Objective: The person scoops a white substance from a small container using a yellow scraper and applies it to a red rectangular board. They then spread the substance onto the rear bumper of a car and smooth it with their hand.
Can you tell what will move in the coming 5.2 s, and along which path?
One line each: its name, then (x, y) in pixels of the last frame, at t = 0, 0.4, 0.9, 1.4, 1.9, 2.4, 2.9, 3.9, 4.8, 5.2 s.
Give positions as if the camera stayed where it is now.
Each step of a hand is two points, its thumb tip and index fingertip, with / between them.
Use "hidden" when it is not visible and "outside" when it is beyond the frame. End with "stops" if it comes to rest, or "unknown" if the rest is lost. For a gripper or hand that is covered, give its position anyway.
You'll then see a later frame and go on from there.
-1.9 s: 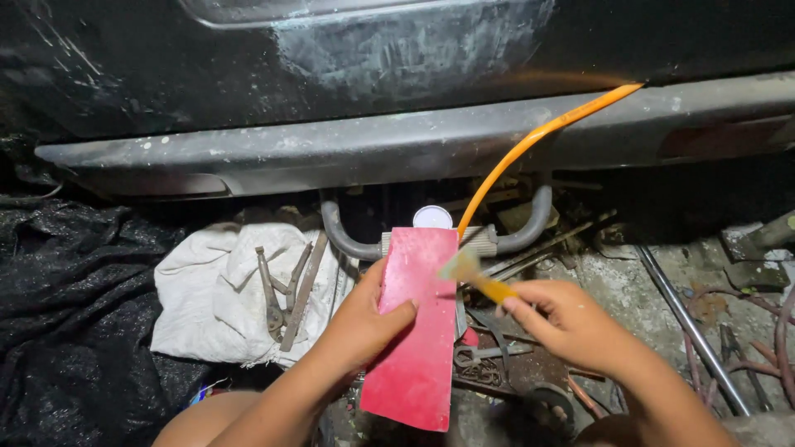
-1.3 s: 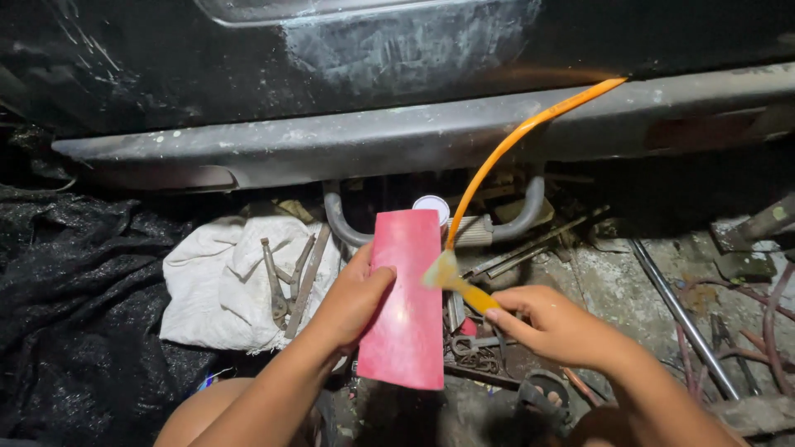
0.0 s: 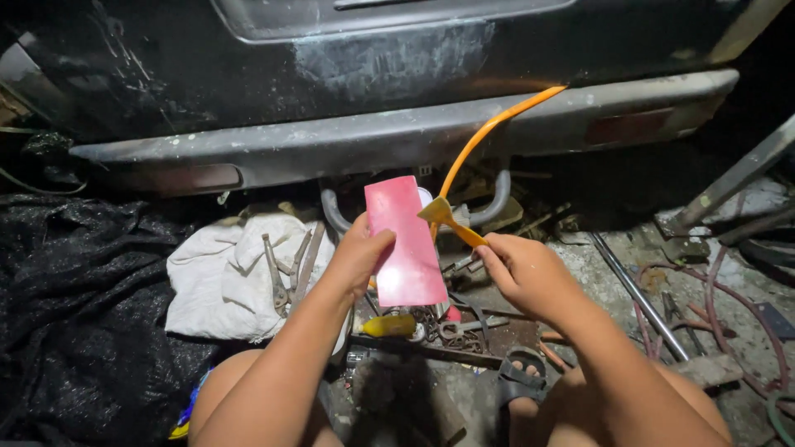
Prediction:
red rectangular board: (404, 242) (393, 226) (383, 223) (378, 225) (371, 231) (372, 222) (380, 207) (353, 229) (366, 200) (368, 196)
yellow plastic scraper: (455, 226) (455, 232) (457, 172) (412, 198) (405, 207) (426, 196) (439, 199) (429, 163) (424, 172) (443, 176)
left hand: (395, 237)/(386, 213) (383, 222)/(375, 204) (371, 217)/(365, 201) (370, 210)/(363, 200) (363, 220)/(356, 209) (371, 201)/(367, 199) (375, 184)/(376, 187) (368, 192)/(390, 211) (352, 199)/(348, 199) (375, 206)/(378, 214)
right hand: (481, 252)/(492, 267) (500, 251)/(499, 255) (467, 196)/(456, 207) (429, 217)/(420, 211) (420, 231)/(410, 226) (440, 220)/(427, 214) (458, 213)/(446, 208) (437, 182)/(434, 208) (424, 193)/(416, 195) (448, 189)/(440, 201)

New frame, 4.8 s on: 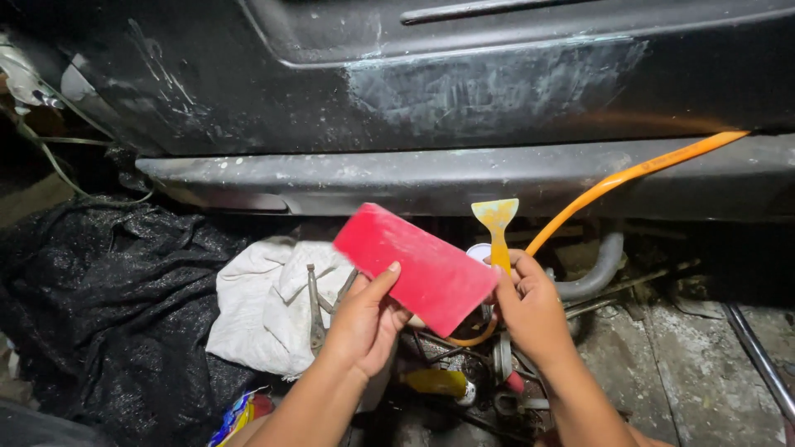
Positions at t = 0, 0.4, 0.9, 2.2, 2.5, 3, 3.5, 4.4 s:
red rectangular board: (416, 268) (419, 266) (446, 274) (436, 307) (420, 314) (422, 286) (399, 256) (411, 284)
yellow plastic scraper: (498, 238) (525, 253) (555, 253) (565, 278) (555, 286) (545, 280) (497, 298) (491, 364)
left hand: (397, 267)/(394, 262) (425, 282)/(428, 289) (450, 286)/(451, 284) (440, 333)/(445, 322) (425, 325)/(422, 302) (413, 288)/(427, 275) (399, 261)/(414, 254) (405, 271)/(418, 270)
right hand: (495, 268)/(483, 267) (529, 272)/(514, 284) (536, 276)/(522, 270) (538, 300)/(518, 298) (529, 309)/(517, 315) (520, 304)/(503, 291) (476, 320)/(463, 310) (494, 362)/(514, 391)

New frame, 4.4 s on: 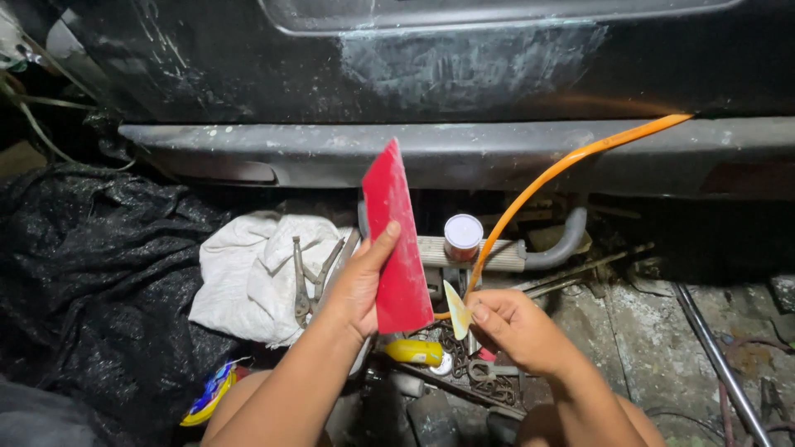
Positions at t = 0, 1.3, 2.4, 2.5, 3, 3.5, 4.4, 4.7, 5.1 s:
red rectangular board: (397, 242) (458, 278) (440, 285) (418, 277) (406, 282) (399, 271) (426, 277) (434, 295) (435, 318)
yellow plastic scraper: (468, 312) (505, 251) (500, 248) (483, 266) (559, 236) (454, 237) (503, 241) (542, 254) (535, 266)
left hand: (393, 228)/(404, 232) (475, 303)/(447, 279) (428, 271)/(436, 254) (412, 266)/(427, 270) (402, 261)/(414, 270) (398, 250)/(417, 272) (450, 265)/(478, 275) (459, 276)/(482, 297) (466, 286)/(486, 322)
right hand: (471, 308)/(487, 336) (513, 258)/(498, 295) (510, 282)/(500, 264) (491, 284)/(492, 299) (527, 261)/(522, 247) (464, 264)/(454, 237) (515, 255)/(496, 271) (549, 249)/(543, 268) (537, 266)/(535, 273)

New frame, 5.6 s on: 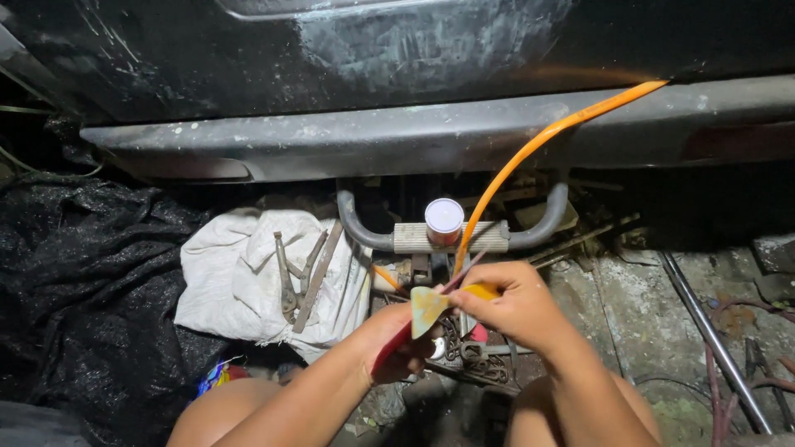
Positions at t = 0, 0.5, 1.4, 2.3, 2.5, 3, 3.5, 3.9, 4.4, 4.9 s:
red rectangular board: (416, 320) (396, 274) (347, 229) (388, 228) (390, 231) (388, 241) (377, 247) (371, 252) (375, 251) (397, 247)
yellow plastic scraper: (450, 300) (489, 215) (443, 260) (466, 258) (465, 258) (456, 261) (441, 262) (434, 265) (437, 262) (453, 257)
left hand: (445, 290)/(448, 314) (390, 249)/(408, 271) (369, 244)/(352, 229) (408, 247)/(401, 239) (410, 250)/(403, 242) (409, 258)/(399, 248) (389, 265)/(389, 254) (383, 270)/(385, 263) (388, 268)/(386, 259) (408, 263)/(409, 257)
right hand: (449, 297)/(448, 301) (506, 234)/(492, 250) (453, 263)/(448, 276) (478, 263)/(472, 281) (478, 262)/(470, 280) (466, 269)/(459, 282) (451, 263)/(445, 285) (441, 260)/(439, 289) (446, 259)/(440, 285) (463, 258)/(455, 273)

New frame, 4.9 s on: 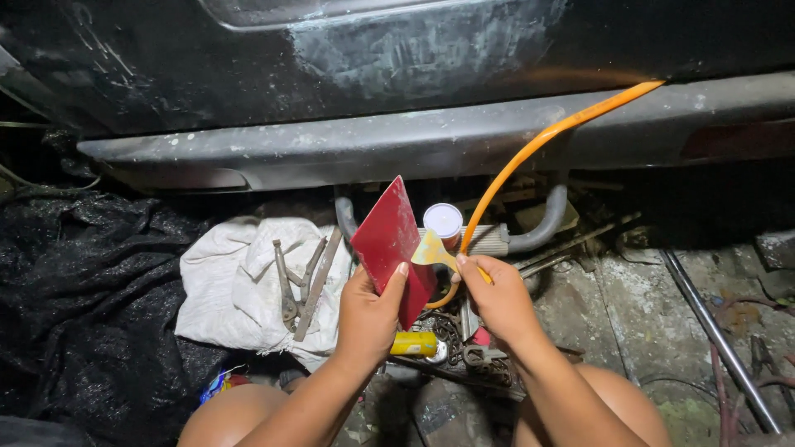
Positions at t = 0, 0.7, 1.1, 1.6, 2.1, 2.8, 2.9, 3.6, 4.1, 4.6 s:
red rectangular board: (394, 252) (425, 253) (436, 268) (424, 309) (391, 290) (415, 270) (418, 270) (412, 301) (356, 279) (365, 268)
yellow plastic scraper: (451, 261) (477, 254) (479, 242) (504, 216) (453, 233) (456, 234) (459, 235) (455, 242) (452, 246) (437, 247)
left hand: (405, 268)/(406, 261) (436, 267)/(439, 270) (444, 282)/(450, 285) (427, 310)/(432, 313) (382, 283)/(386, 272) (424, 264)/(417, 249) (426, 263)/(419, 249) (424, 293)/(422, 277) (365, 264)/(360, 268) (376, 269)/(370, 277)
right hand: (461, 262)/(453, 276) (492, 258)/(480, 274) (493, 247)/(481, 268) (518, 224)/(503, 247) (465, 245)/(456, 245) (469, 243)/(454, 244) (470, 244)/(459, 246) (462, 272)/(460, 279) (463, 249)/(459, 270) (445, 250)/(440, 269)

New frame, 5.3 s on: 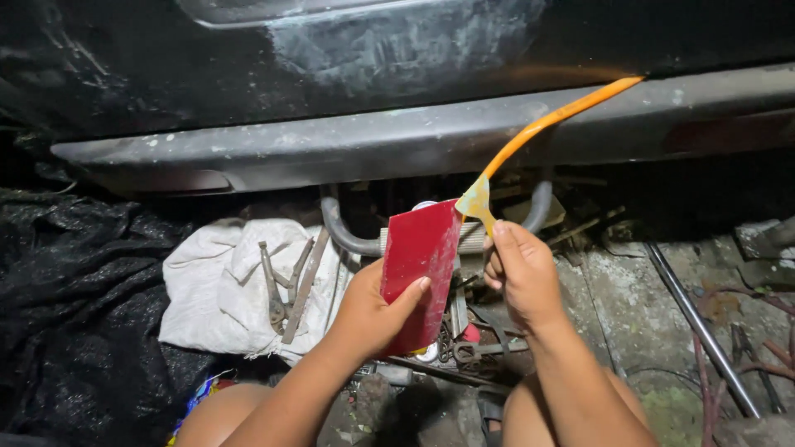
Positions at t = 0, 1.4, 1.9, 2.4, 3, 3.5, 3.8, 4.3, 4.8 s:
red rectangular board: (419, 276) (406, 329) (350, 320) (353, 325) (382, 307) (406, 287) (414, 287) (353, 286) (314, 283)
yellow plastic scraper: (486, 217) hidden (454, 217) (457, 210) (464, 211) (484, 228) (454, 232) (408, 263) (408, 246)
left hand: (428, 282)/(425, 281) (414, 302)/(426, 294) (356, 287)/(368, 291) (361, 288)/(383, 277) (390, 271)/(399, 247) (410, 258)/(416, 236) (421, 257)/(428, 255) (360, 255)/(369, 265) (312, 263)/(301, 247)
right hand: (499, 225)/(486, 245) (455, 280)/(445, 277) (462, 232)/(448, 244) (462, 222)/(447, 233) (471, 227)/(455, 236) (493, 244)/(472, 253) (468, 264)/(458, 233) (427, 282)/(409, 249) (419, 248)/(420, 274)

